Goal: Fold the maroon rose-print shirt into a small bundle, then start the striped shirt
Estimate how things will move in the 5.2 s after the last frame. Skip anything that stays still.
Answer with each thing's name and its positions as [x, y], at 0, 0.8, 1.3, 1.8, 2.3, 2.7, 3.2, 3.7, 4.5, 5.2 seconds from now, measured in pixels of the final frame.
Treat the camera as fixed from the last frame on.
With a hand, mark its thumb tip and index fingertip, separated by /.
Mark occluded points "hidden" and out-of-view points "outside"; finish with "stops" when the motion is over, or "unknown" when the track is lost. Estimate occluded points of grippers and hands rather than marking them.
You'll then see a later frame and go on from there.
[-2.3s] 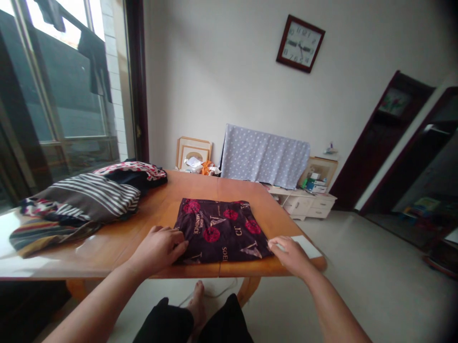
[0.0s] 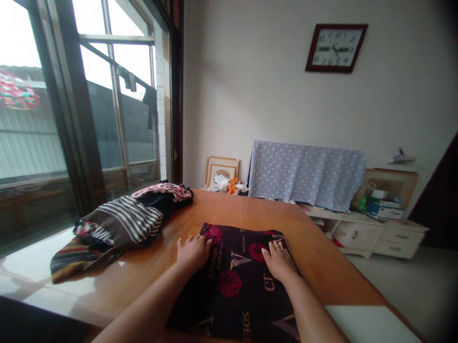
left hand: [214, 243]/[211, 241] [214, 231]/[210, 230] [223, 230]/[219, 227] [229, 237]/[223, 229] [230, 237]/[223, 229] [233, 239]/[222, 228] [233, 240]/[223, 228] [233, 240]/[223, 228] [232, 239]/[223, 228] [215, 236]/[210, 232]
right hand: [264, 251]/[270, 242] [264, 251]/[270, 242] [264, 250]/[270, 242] [267, 247]/[277, 240] [277, 240]/[281, 242] [239, 239]/[248, 231] [260, 236]/[273, 231] [265, 237]/[275, 234] [271, 275]/[280, 262] [270, 280]/[280, 264]

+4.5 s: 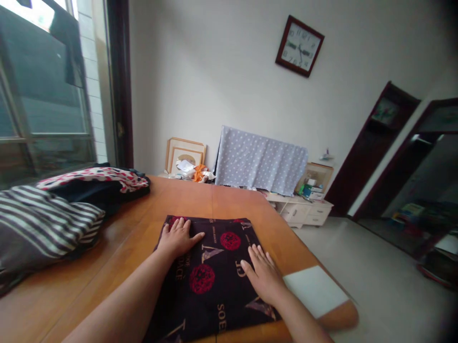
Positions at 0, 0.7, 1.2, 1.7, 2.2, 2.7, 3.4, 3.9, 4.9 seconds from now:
left hand: [202, 232]/[190, 221] [181, 232]/[175, 227] [203, 280]/[197, 256] [164, 272]/[164, 256] [196, 316]/[191, 272] [193, 312]/[191, 273] unknown
right hand: [242, 262]/[249, 247] [241, 266]/[248, 249] [242, 265]/[250, 247] [242, 264]/[250, 247] [241, 263]/[250, 247] [194, 318]/[203, 279] [280, 292]/[279, 278] [296, 305]/[291, 305] [279, 298]/[281, 279]

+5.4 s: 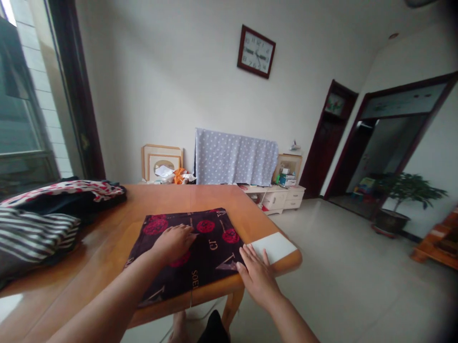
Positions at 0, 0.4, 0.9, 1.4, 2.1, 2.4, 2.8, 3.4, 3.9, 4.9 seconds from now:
left hand: [197, 236]/[196, 233] [233, 227]/[234, 221] [234, 227]/[235, 221] [237, 225]/[235, 220] [224, 211]/[227, 211] [228, 215]/[228, 210] [224, 207]/[223, 207] unknown
right hand: [240, 266]/[239, 250] [241, 269]/[240, 252] [238, 274]/[240, 255] [236, 277]/[239, 256] [231, 237]/[230, 226] [222, 248]/[230, 233] [222, 249]/[230, 233] [221, 249]/[229, 234] [222, 248]/[230, 233] [221, 251]/[229, 237]

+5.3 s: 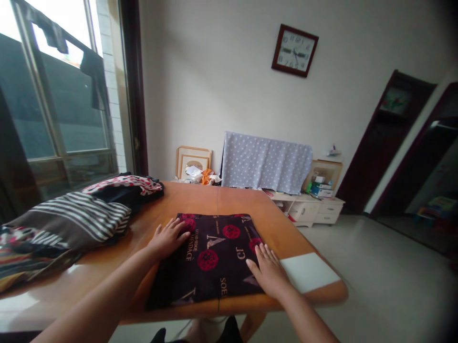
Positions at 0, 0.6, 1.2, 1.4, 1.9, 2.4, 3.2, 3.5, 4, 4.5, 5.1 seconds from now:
maroon rose-print shirt: [217, 250] [217, 250] [213, 246] [207, 240] [200, 241] [208, 237] [217, 233] stops
left hand: [189, 235]/[187, 226] [171, 298]/[175, 281] [156, 271]/[162, 272] [152, 239]/[156, 240] [177, 246]/[170, 241] [190, 234]/[187, 224] [210, 264]/[213, 262] [222, 273]/[225, 262] [222, 260]/[222, 262] [222, 256]/[220, 261] [222, 265]/[224, 267]
right hand: [249, 262]/[257, 247] [286, 265]/[283, 257] [261, 282]/[259, 281] [232, 286]/[234, 288] [237, 227]/[235, 224] [244, 235]/[245, 231] [266, 265]/[259, 255] [262, 255]/[257, 252] [264, 255]/[258, 252] [238, 263]/[238, 261] [243, 263]/[241, 266]

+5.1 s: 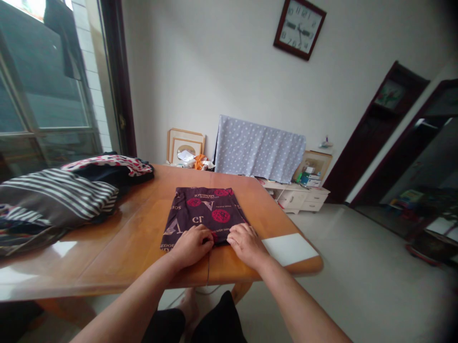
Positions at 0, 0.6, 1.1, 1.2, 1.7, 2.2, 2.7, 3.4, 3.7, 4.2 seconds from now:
maroon rose-print shirt: [208, 214] [207, 214] [208, 213] [209, 213] [208, 213] [208, 215] [207, 216] [200, 218] stops
left hand: [211, 242]/[213, 244] [212, 241]/[212, 245] [212, 242]/[211, 244] [213, 241]/[212, 243] [209, 245]/[211, 245] [210, 245]/[210, 245] [173, 228]/[175, 227] [151, 243]/[157, 240] [172, 243]/[173, 239] [172, 232]/[173, 237]
right hand: [231, 240]/[229, 243] [247, 240]/[242, 237] [257, 235]/[252, 235] [262, 232]/[258, 233] [260, 233]/[259, 236] [241, 236]/[246, 224] [234, 238]/[235, 226] [188, 237]/[188, 244] [189, 232]/[188, 238] [189, 251]/[183, 246]

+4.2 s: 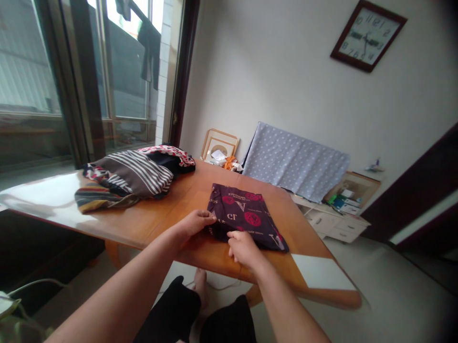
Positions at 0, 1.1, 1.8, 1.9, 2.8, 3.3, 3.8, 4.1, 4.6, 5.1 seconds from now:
left hand: [219, 220]/[217, 225] [212, 223]/[215, 221] [210, 229]/[217, 222] [209, 230]/[217, 223] [204, 229]/[202, 229] [209, 232]/[205, 234] [207, 231]/[204, 227] [203, 234]/[202, 233] [202, 234]/[203, 233] [205, 230]/[206, 230]
right hand: [229, 241]/[222, 235] [207, 249]/[206, 233] [197, 261]/[198, 236] [195, 262]/[197, 236] [241, 244]/[235, 238] [244, 245]/[239, 234] [243, 245]/[240, 234] [243, 245]/[239, 234] stops

